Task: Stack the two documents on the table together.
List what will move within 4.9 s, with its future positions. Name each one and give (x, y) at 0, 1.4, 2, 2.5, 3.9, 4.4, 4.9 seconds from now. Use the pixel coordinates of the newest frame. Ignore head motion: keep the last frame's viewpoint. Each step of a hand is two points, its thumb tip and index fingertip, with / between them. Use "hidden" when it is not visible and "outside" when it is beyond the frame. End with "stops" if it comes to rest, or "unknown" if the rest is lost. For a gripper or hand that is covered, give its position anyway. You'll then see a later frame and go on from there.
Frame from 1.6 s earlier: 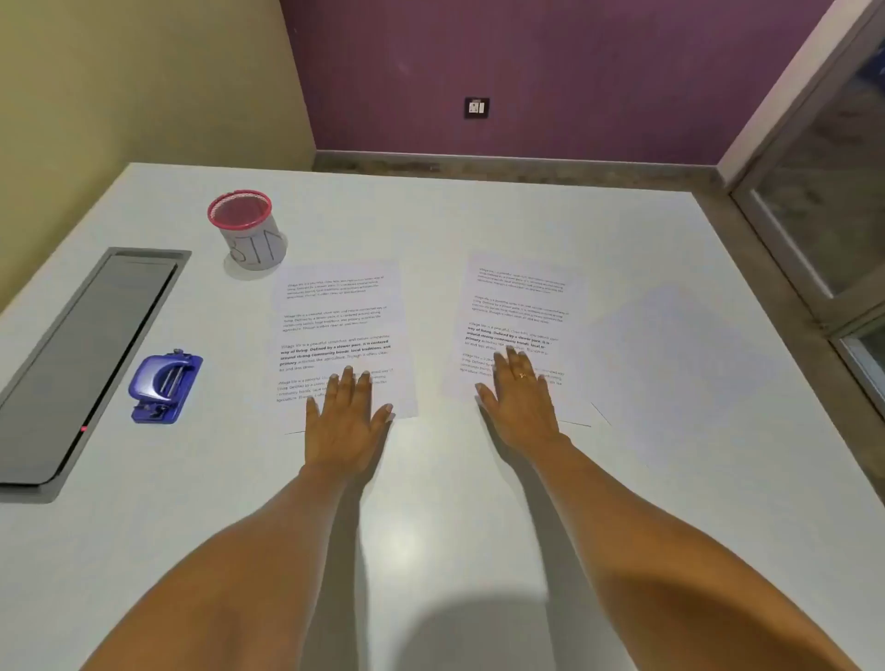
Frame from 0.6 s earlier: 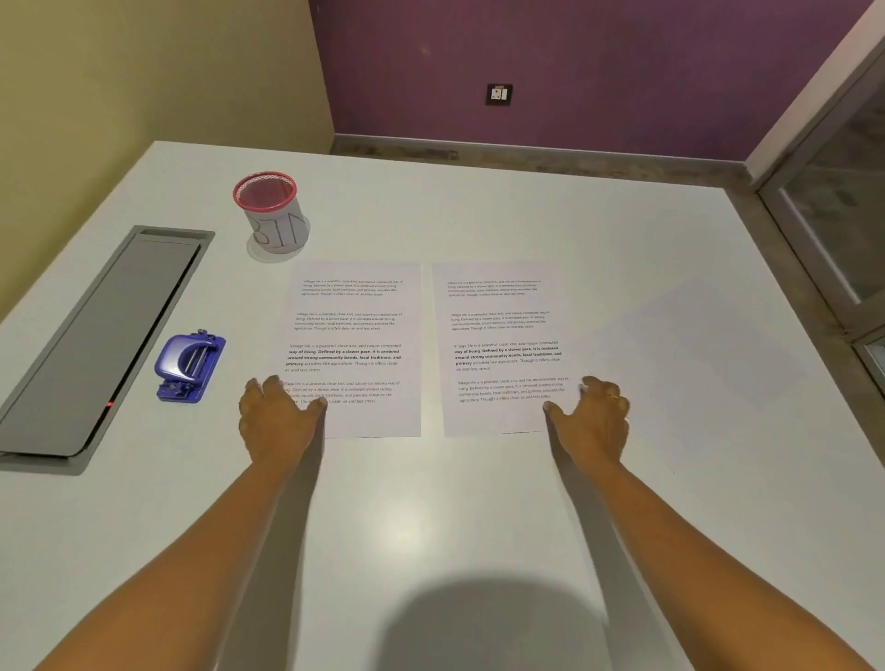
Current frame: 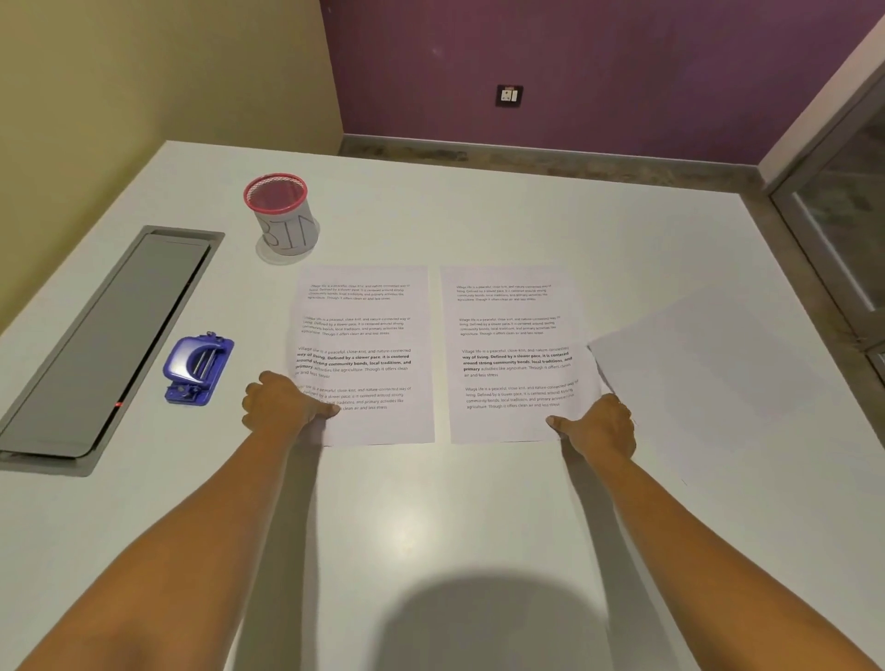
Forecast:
printed white paper sheet: (362, 351) (397, 407) (361, 408) (360, 378) (343, 368) (403, 386) (398, 399)
printed white paper sheet: (514, 351) (570, 327) (458, 408) (448, 404) (438, 398) (470, 415) (452, 501)
printed white paper sheet: (712, 376) (712, 376) (712, 376) (712, 376) (622, 410) (560, 359) (493, 409)
left hand: (336, 410)/(268, 390) (346, 478)/(345, 452) (359, 477)/(377, 457) (367, 460)/(363, 423) (359, 464)/(351, 425) (412, 476)/(407, 435) (412, 470)/(417, 450)
right hand: (547, 421)/(600, 411) (649, 387)/(655, 361) (541, 460)/(549, 423) (594, 452)/(597, 428) (665, 481)/(704, 473) (593, 429)/(578, 408) (477, 484)/(461, 465)

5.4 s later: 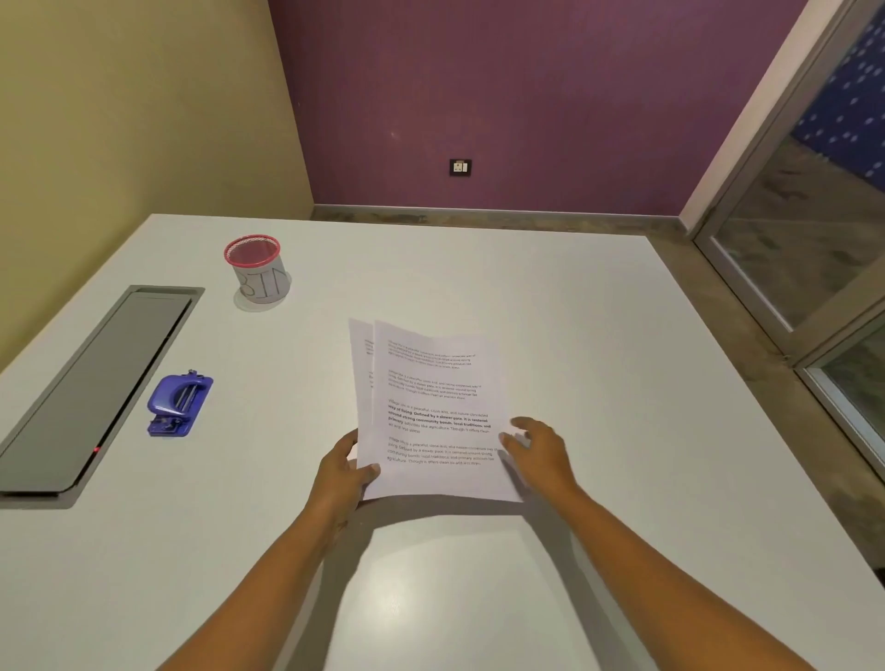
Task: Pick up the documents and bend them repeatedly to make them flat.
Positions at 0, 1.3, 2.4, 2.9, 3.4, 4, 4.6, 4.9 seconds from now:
printed white paper sheet: (364, 380) (451, 254) hidden hidden hidden hidden hidden hidden
printed white paper sheet: (440, 415) (443, 392) (453, 377) (452, 372) (446, 363) (447, 374) stops
left hand: (376, 470)/(368, 430) (387, 368)/(392, 350) (395, 387)/(396, 367) (387, 372)/(389, 354) (379, 376)/(382, 360) (374, 385)/(380, 363) stops
right hand: (500, 434)/(509, 421) (494, 372)/(492, 354) (494, 382)/(505, 366) (495, 375)/(505, 356) (500, 379)/(503, 362) stops

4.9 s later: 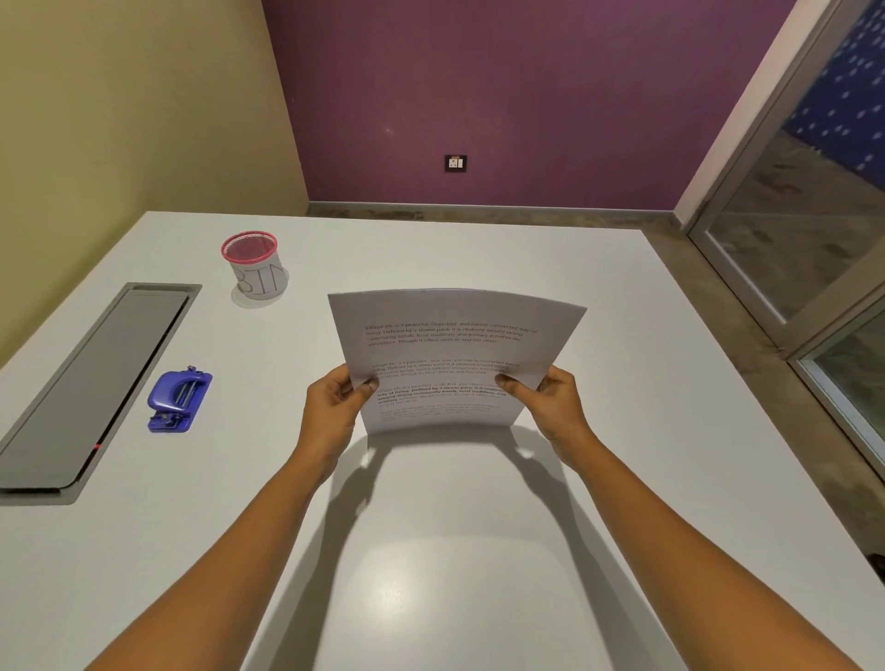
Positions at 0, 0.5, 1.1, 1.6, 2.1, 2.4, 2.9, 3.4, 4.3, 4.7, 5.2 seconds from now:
printed white paper sheet: (445, 362) (448, 361) (446, 362) (420, 361) (433, 336) (436, 326) (432, 359) (432, 362) (438, 366) (447, 379) (425, 369)
left hand: (374, 380)/(378, 359) (373, 384)/(380, 364) (369, 396)/(375, 380) (361, 380)/(366, 370) (323, 372)/(308, 355) (328, 370)/(327, 346) (334, 372)/(329, 351) (329, 377)/(327, 356) (325, 380)/(331, 361) (339, 387)/(344, 368) (338, 402)/(341, 384)
right hand: (497, 375)/(504, 357) (499, 379)/(501, 363) (500, 394)/(499, 382) (484, 418)/(486, 414) (526, 375)/(527, 364) (539, 359)/(543, 350) (529, 365)/(533, 347) (535, 371)/(534, 357) (534, 368)/(535, 356) (544, 381)/(565, 373) (479, 423)/(482, 444)

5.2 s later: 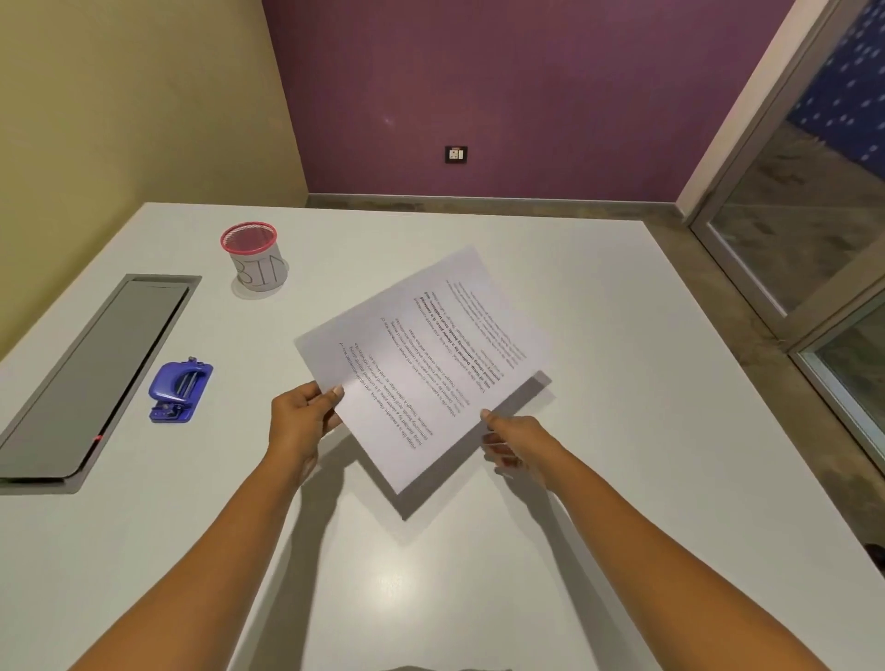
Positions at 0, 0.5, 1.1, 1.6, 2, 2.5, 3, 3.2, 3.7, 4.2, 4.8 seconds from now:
printed white paper sheet: (426, 360) (443, 327) (443, 296) (432, 328) (435, 337) (430, 335) (435, 342) (421, 346) (415, 345) (435, 337) (429, 354)
left hand: (339, 392)/(342, 374) (350, 402)/(332, 396) (363, 336)/(369, 314) (357, 352)/(364, 337) (348, 359)/(357, 346) (349, 355)/(351, 335) (351, 356)/(357, 340) (346, 358)/(354, 349) (355, 382)/(343, 389) (323, 368)/(302, 348) (330, 371)/(321, 350)
right hand: (479, 413)/(483, 434) (502, 369)/(500, 354) (519, 332)/(517, 319) (509, 351)/(504, 345) (508, 355)/(504, 346) (508, 351)/(504, 344) (510, 366)/(526, 348) (504, 403)/(534, 396) (494, 398)/(492, 391) (544, 364)/(539, 351) (538, 360)/(535, 347)

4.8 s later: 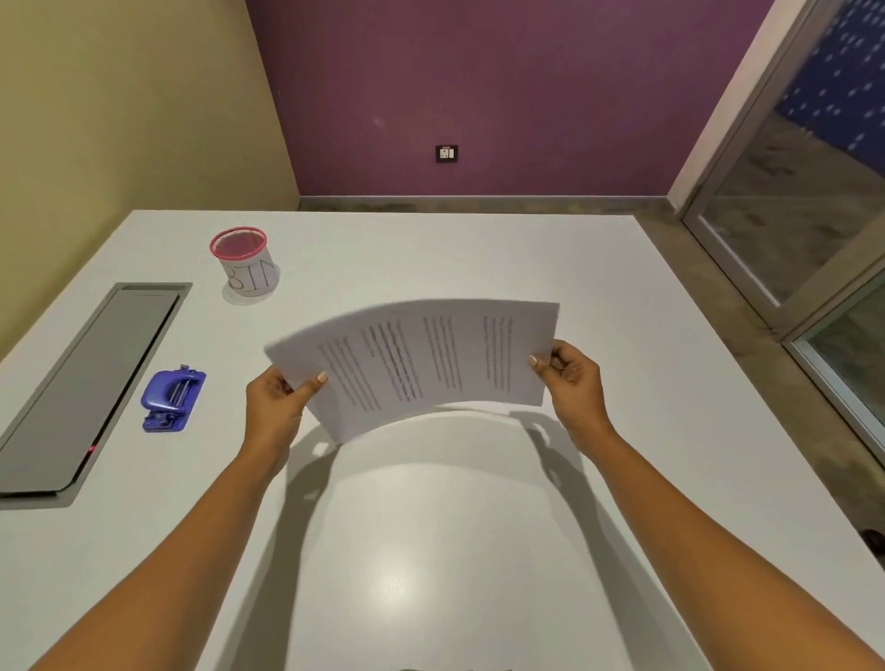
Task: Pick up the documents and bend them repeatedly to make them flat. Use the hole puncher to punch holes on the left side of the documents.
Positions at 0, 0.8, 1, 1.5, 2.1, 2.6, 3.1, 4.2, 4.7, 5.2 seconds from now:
printed white paper sheet: (422, 356) (432, 367) (431, 370) (405, 372) (419, 384) (382, 371) (363, 379) (398, 379) (424, 379) (421, 381)
blue hole puncher: (172, 398) (172, 398) (172, 398) (172, 398) (172, 398) (172, 398) (166, 399) (296, 386) (333, 380) (334, 379)
left hand: (322, 375)/(313, 354) (326, 381)/(325, 359) (326, 384)/(326, 361) (329, 410)/(324, 394) (347, 441)/(343, 432) (244, 425)/(236, 414) (142, 390)/(136, 386) (283, 378)/(282, 376) (322, 373)/(319, 373) (318, 362)/(315, 367)
right hand: (531, 358)/(528, 345) (531, 370)/(529, 357) (535, 371)/(542, 354) (490, 421)/(496, 444) (482, 411)/(479, 414) (443, 400)/(438, 391) (414, 405)/(413, 396) (450, 394)/(448, 386) (477, 389)/(471, 384) (475, 385)/(470, 380)

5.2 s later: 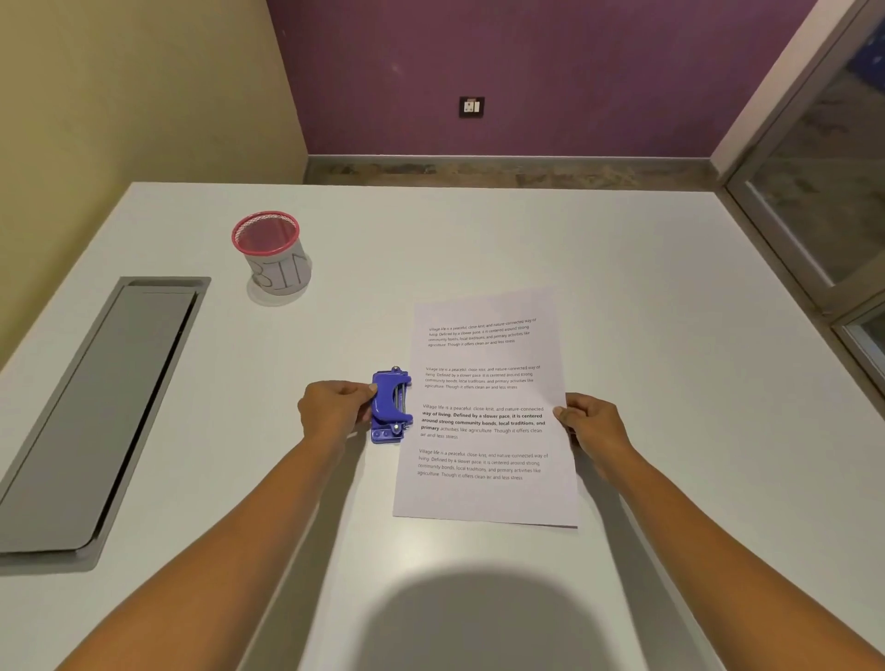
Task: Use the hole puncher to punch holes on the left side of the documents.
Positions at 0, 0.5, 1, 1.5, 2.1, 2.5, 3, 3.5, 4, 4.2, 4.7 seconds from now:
printed white paper sheet: (485, 401) (480, 411) (476, 409) (479, 409) (475, 410) (468, 414) stops
left hand: (372, 387)/(370, 394) (374, 392)/(371, 392) (378, 386)/(375, 387) (376, 389)/(374, 389) (376, 376)/(372, 388) (380, 339)/(362, 337) (376, 334)/(363, 331) (375, 340)/(361, 335) (366, 348)/(358, 336) stops
right hand: (558, 413)/(548, 405) (551, 415)/(541, 407) (543, 408)/(534, 401) (545, 405)/(539, 400) (536, 396)/(541, 398) (489, 367)/(492, 341) (452, 378)/(473, 343) stops

